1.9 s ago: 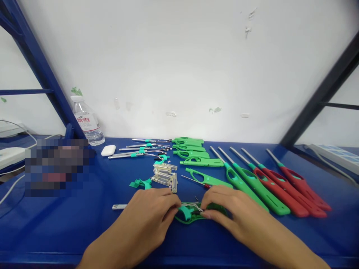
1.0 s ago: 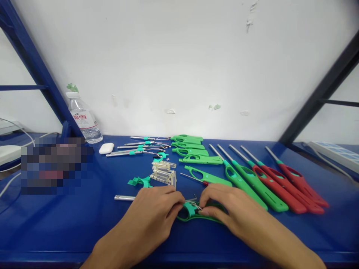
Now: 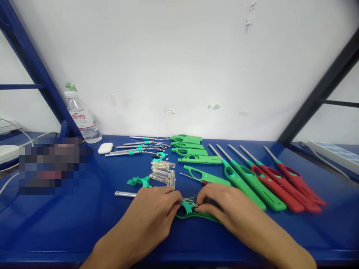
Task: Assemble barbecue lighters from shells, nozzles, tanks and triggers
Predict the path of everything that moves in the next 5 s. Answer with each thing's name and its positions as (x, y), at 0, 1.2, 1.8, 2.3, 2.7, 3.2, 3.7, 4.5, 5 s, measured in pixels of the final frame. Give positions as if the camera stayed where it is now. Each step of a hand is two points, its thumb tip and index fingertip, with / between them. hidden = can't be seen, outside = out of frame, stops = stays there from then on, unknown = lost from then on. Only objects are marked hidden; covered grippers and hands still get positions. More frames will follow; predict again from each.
left hand: (177, 202)/(181, 210) (172, 200)/(181, 204) (171, 200)/(182, 208) (172, 201)/(184, 210) (167, 205)/(185, 212) (186, 211)/(188, 213) (183, 213)/(189, 212) stops
right hand: (197, 206)/(198, 209) (200, 206)/(201, 211) (200, 207)/(201, 212) (199, 208)/(200, 213) (200, 209)/(200, 214) (200, 210)/(202, 215) (200, 209)/(198, 214) (198, 208)/(195, 202) (199, 214)/(196, 210)

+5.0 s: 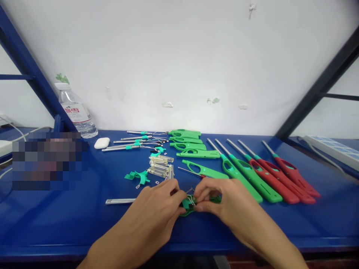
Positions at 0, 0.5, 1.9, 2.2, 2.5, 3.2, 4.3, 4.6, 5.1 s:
clear plastic fuel tank: (171, 172) (171, 172) (171, 172) (171, 172) (171, 171) (177, 178) (187, 185) (184, 185) (190, 180)
small metal valve lever: (157, 182) (157, 182) hidden hidden hidden hidden (172, 175) (175, 179) (178, 177)
left hand: (178, 205)/(186, 206) (168, 202)/(185, 212) (152, 180)/(163, 181) (156, 181)/(164, 182) (153, 181)/(159, 183) (153, 182)/(155, 187) (177, 171)/(174, 177) (180, 171)/(179, 174) (182, 174)/(180, 177)
right hand: (197, 207)/(194, 203) (198, 207)/(196, 206) (195, 181)/(191, 183) (199, 174)/(194, 175) (176, 193)/(165, 178) (178, 188)/(174, 190) (186, 186)/(176, 183) (181, 188)/(177, 186) (185, 184)/(183, 180)

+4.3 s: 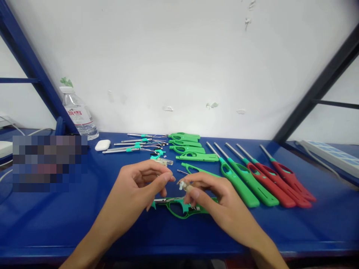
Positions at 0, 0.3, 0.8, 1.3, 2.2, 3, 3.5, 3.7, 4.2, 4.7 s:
clear plastic fuel tank: (186, 187) (183, 187) (188, 182) (187, 183) (185, 186) (186, 181) (186, 188) (186, 190) (192, 186) (195, 182)
small metal valve lever: (172, 178) (175, 182) (178, 180) (179, 180) (178, 180) (178, 181) (180, 189) (180, 192) (185, 186) hidden
left hand: (176, 174)/(174, 179) (180, 174)/(178, 176) (182, 177)/(180, 180) (182, 176)/(180, 182) (179, 177)/(179, 176) (178, 178)/(185, 178) (183, 186)/(180, 188) (181, 186)/(180, 185) (180, 184)/(185, 181) (173, 194)/(183, 200)
right hand: (185, 188)/(176, 186) (180, 190)/(176, 188) (184, 187)/(182, 183) (185, 184)/(181, 187) (185, 185)/(176, 186) (190, 179)/(193, 199) (190, 181)/(181, 192) (189, 183)/(182, 195) (195, 178)/(198, 198) (191, 191)/(199, 195)

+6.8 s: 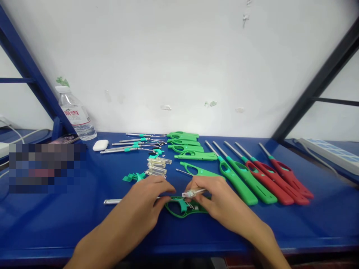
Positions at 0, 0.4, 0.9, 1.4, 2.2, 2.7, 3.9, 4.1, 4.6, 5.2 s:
clear plastic fuel tank: (192, 194) (192, 194) (192, 193) (195, 188) (195, 181) (195, 184) (196, 184) (195, 185) stops
left hand: (166, 195)/(175, 197) (153, 196)/(160, 203) (157, 198)/(161, 206) (161, 197)/(168, 197) (179, 186)/(184, 189) (179, 187)/(185, 192) stops
right hand: (192, 193)/(191, 202) (192, 193)/(190, 203) (189, 193)/(192, 204) (190, 189)/(192, 198) (197, 173)/(205, 191) (195, 174)/(209, 194) stops

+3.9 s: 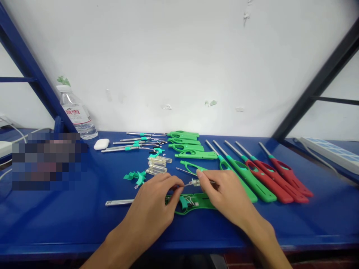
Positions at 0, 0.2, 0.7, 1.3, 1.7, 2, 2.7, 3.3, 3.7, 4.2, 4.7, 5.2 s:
clear plastic fuel tank: (196, 182) (196, 183) (196, 184) (195, 185) (195, 188) stops
left hand: (179, 187)/(184, 191) (179, 187)/(185, 191) (178, 187)/(184, 191) (180, 187)/(185, 191) (181, 188)/(185, 193) (181, 190)/(187, 195) (182, 190)/(188, 196) (183, 191)/(189, 198) (183, 192)/(189, 199) (185, 192)/(191, 200) (185, 191)/(191, 198) (186, 191)/(192, 197)

